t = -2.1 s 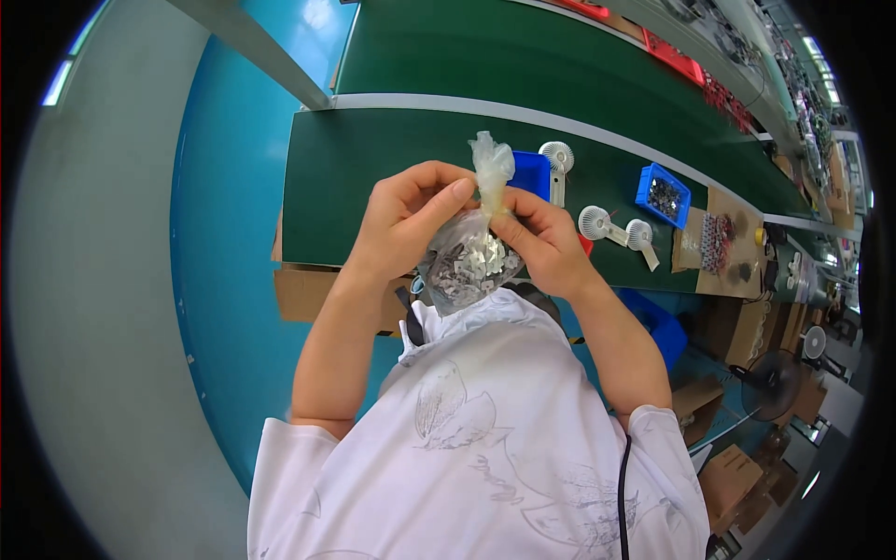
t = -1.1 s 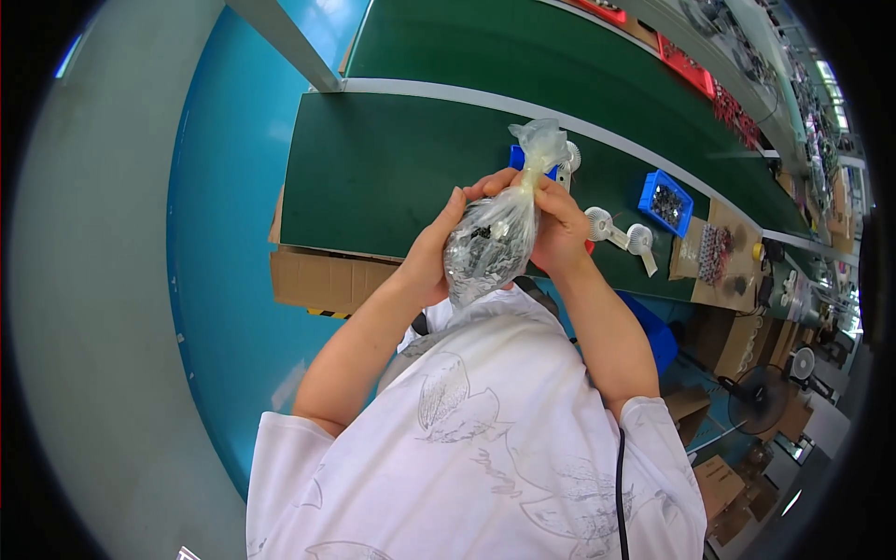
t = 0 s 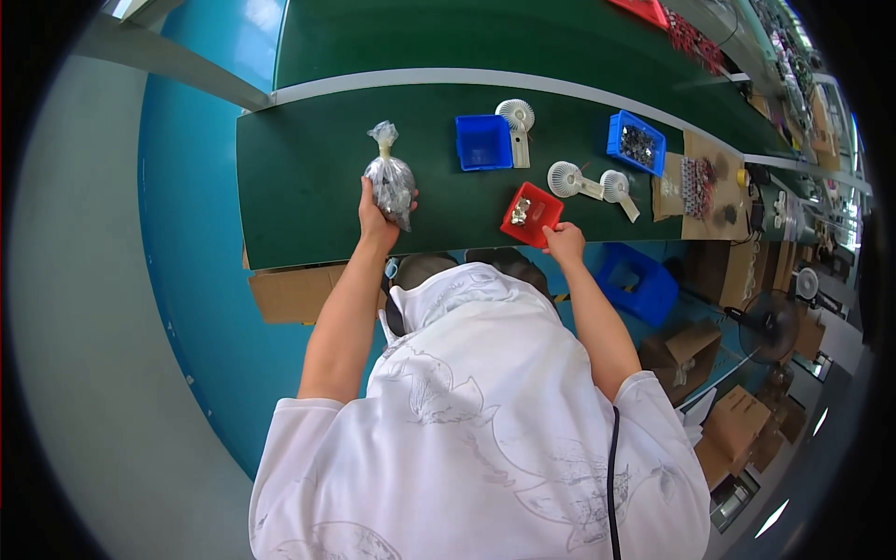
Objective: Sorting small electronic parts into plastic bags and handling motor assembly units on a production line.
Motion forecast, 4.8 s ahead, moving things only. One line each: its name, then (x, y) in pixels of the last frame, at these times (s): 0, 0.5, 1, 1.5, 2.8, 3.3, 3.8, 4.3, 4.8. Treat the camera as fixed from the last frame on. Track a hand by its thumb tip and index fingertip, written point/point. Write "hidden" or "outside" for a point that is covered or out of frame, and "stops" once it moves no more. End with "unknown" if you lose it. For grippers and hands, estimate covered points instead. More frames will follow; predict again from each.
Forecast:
small red plastic bin: (532, 214) (512, 211) (521, 213) (521, 213) (521, 213) (521, 213) (521, 213) (517, 214) (513, 209)
left hand: (363, 177)/(392, 169) (354, 184)/(382, 177) (390, 204)/(373, 210) (390, 203)/(384, 209) (403, 202)/(399, 206) (404, 204)/(400, 207) (395, 206)/(390, 211) (393, 202)/(385, 208) (405, 201)/(403, 216)
right hand: (546, 227)/(552, 232) (499, 226)/(507, 202) (507, 224)/(512, 214) (518, 212)/(519, 202) (421, 203)/(421, 198) (409, 197)/(412, 196) (477, 199)/(474, 195) (503, 227)/(510, 204) (500, 222)/(500, 198)

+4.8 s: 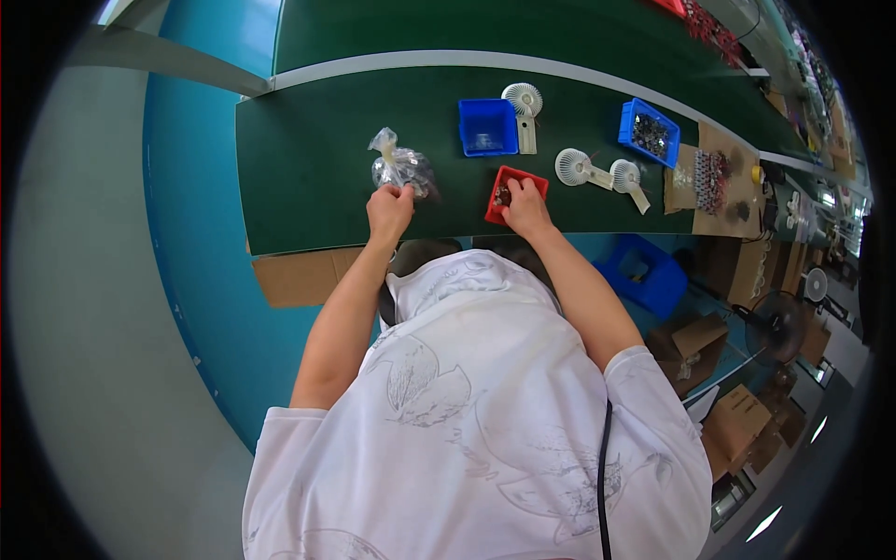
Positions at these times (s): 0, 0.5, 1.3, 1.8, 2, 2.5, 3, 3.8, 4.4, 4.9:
knotted clear plastic bag of metal parts: (402, 169) (407, 170) (408, 171) (403, 165) (405, 164) (403, 166) (403, 167) (415, 178) (419, 179) (405, 193)
left hand: (409, 186)/(406, 200) (415, 187)/(407, 201) (413, 182)/(409, 181) (412, 178)/(409, 178) (413, 177)/(410, 178) (416, 180)/(414, 179) (417, 176)/(416, 177) (353, 257)/(357, 257) (391, 230)/(386, 240) (393, 232)/(392, 239)
right hand: (506, 207)/(507, 183) (508, 200)/(509, 191) (513, 200)/(516, 193) (422, 185)/(422, 183) (419, 183)/(419, 183) (421, 182)/(421, 181) (426, 182)/(421, 182) (440, 179)/(438, 168) (454, 173)/(446, 170) (424, 232)/(415, 225)

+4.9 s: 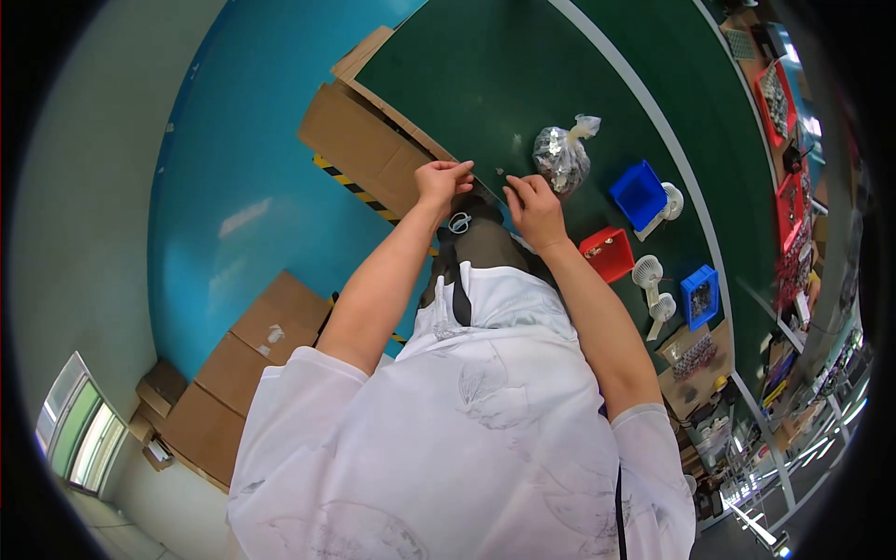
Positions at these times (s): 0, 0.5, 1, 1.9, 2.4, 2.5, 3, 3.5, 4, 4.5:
knotted clear plastic bag of metal parts: (561, 157) (561, 157) (561, 157) (559, 139) (559, 132) (555, 132) (564, 131) stops
small red plastic bin: (606, 255) (606, 255) (606, 255) (606, 255) (606, 255) (606, 255) (606, 255) (594, 242) (605, 248) (665, 237)
handful of small silver parts: (595, 251) (595, 251) (595, 251) (595, 251) (595, 251) (595, 251) (595, 251) (595, 251) (615, 241) (657, 235)
single small silver part: (500, 172) (493, 191) (559, 170) hidden hidden hidden hidden hidden hidden hidden
left hand: (471, 162)/(462, 166) (467, 171)/(464, 171) (518, 164)/(516, 159) (554, 158)/(547, 158) (539, 144)/(544, 141) (535, 142)/(542, 139) (548, 135)/(557, 131) (556, 154)/(560, 149) (572, 198)/(570, 219) (607, 169)/(636, 190)
right hand: (511, 188)/(511, 177) (494, 200)/(499, 186) (559, 173)/(557, 171) (552, 174)/(564, 168) (554, 159)/(559, 161) (551, 158)/(556, 160) (566, 147)/(570, 147) (595, 251)/(597, 248) (595, 263)/(594, 276) (619, 247)/(635, 259)

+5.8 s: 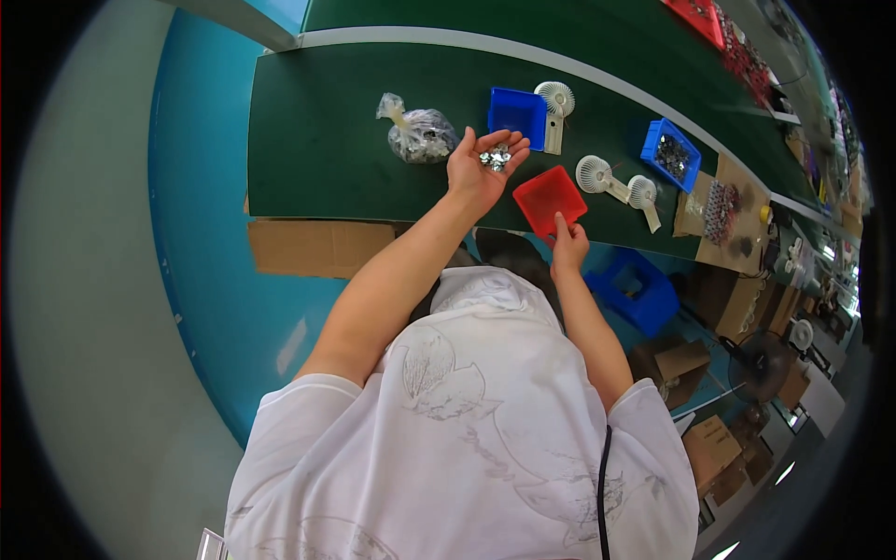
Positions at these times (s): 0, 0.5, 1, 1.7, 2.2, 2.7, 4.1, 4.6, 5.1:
small red plastic bin: (550, 202) (536, 191) stops
handful of small silver parts: (494, 158) (485, 170) (468, 163) (449, 156) (454, 151) (444, 152) hidden hidden hidden
left hand: (464, 128)/(507, 131) (461, 140)/(504, 149) (476, 159)/(496, 138) (426, 154)/(424, 159) (450, 145)/(433, 155) (433, 145)/(427, 151) (442, 143)/(441, 149) stops
right hand: (559, 213)/(559, 222) (562, 168)/(530, 164) (502, 130)/(469, 132) (455, 133)/(447, 136) (462, 131)/(459, 130) (442, 140)/(439, 138) (456, 138)/(445, 133) stops

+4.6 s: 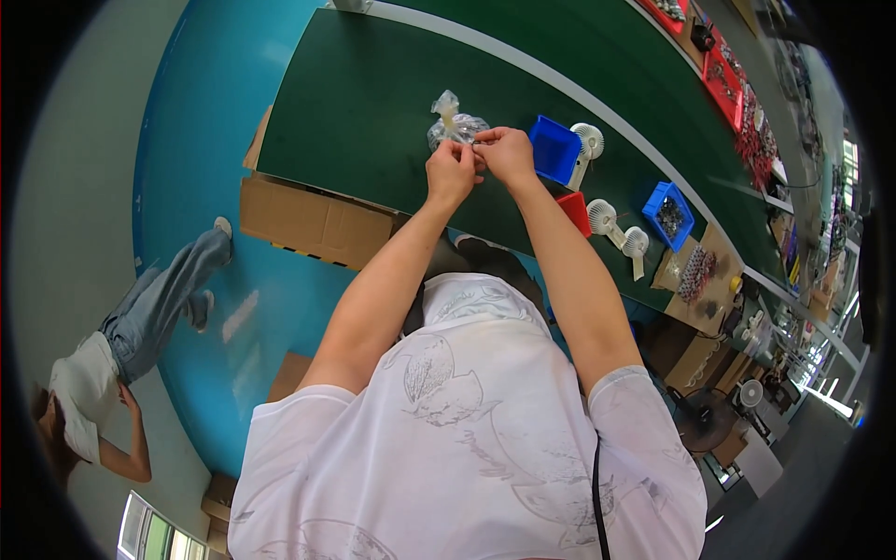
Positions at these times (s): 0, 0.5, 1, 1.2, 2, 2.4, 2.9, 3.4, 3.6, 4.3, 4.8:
single small silver part: hidden hidden hidden (527, 177) (532, 174) (505, 201) (471, 237) (471, 150) (480, 149) hidden hidden
left hand: (471, 143)/(471, 153) (469, 143)/(470, 151) (467, 143)/(469, 153) (460, 144)/(461, 153) (437, 173)/(437, 181) (419, 179)/(419, 186) (416, 180)/(415, 188) (384, 203)/(387, 210) (375, 221)/(379, 228) (394, 242)/(393, 220) (389, 224)/(388, 209)
right hand: (477, 146)/(480, 137) (476, 145)/(473, 138) (516, 145)/(513, 139) (535, 184)/(533, 185) (522, 182)/(523, 185) (471, 224)/(482, 207) (477, 242)/(476, 233) (475, 152)/(478, 149) (483, 151)/(486, 146) (499, 191)/(494, 182) (456, 266)/(451, 262)

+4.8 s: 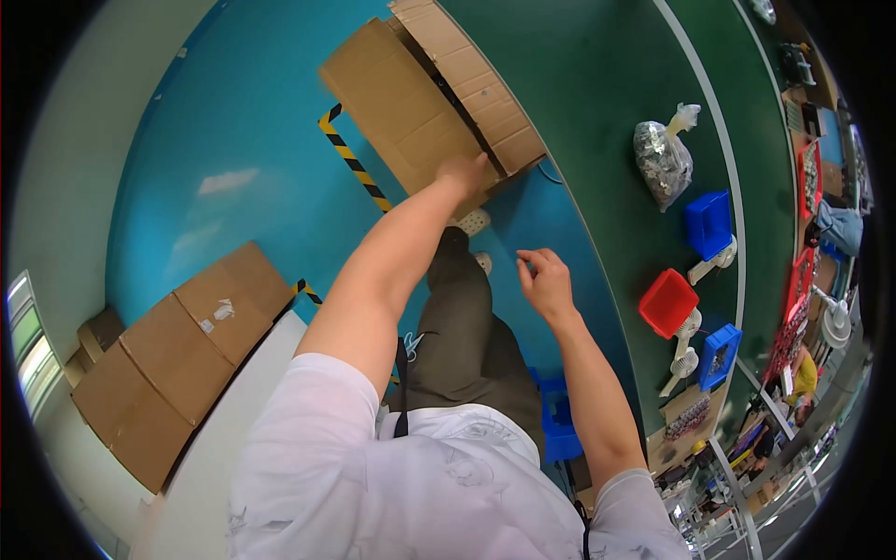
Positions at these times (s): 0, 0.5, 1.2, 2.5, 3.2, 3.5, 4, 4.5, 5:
left hand: (475, 173)/(482, 159) (444, 221)/(445, 202) (375, 262)/(371, 250) (306, 216)/(304, 215) (358, 165)/(353, 159) (397, 269)/(398, 253) (478, 392)/(485, 377) (566, 409)/(572, 402) (586, 436)/(595, 425)
right hand: (525, 260)/(524, 252) (500, 106)/(506, 102) (491, 104)/(494, 103) (643, 130)/(642, 131) (529, 317)/(531, 314) (459, 392)/(461, 389) (474, 469)/(477, 454) (511, 460)/(510, 447) (515, 476)/(520, 472)

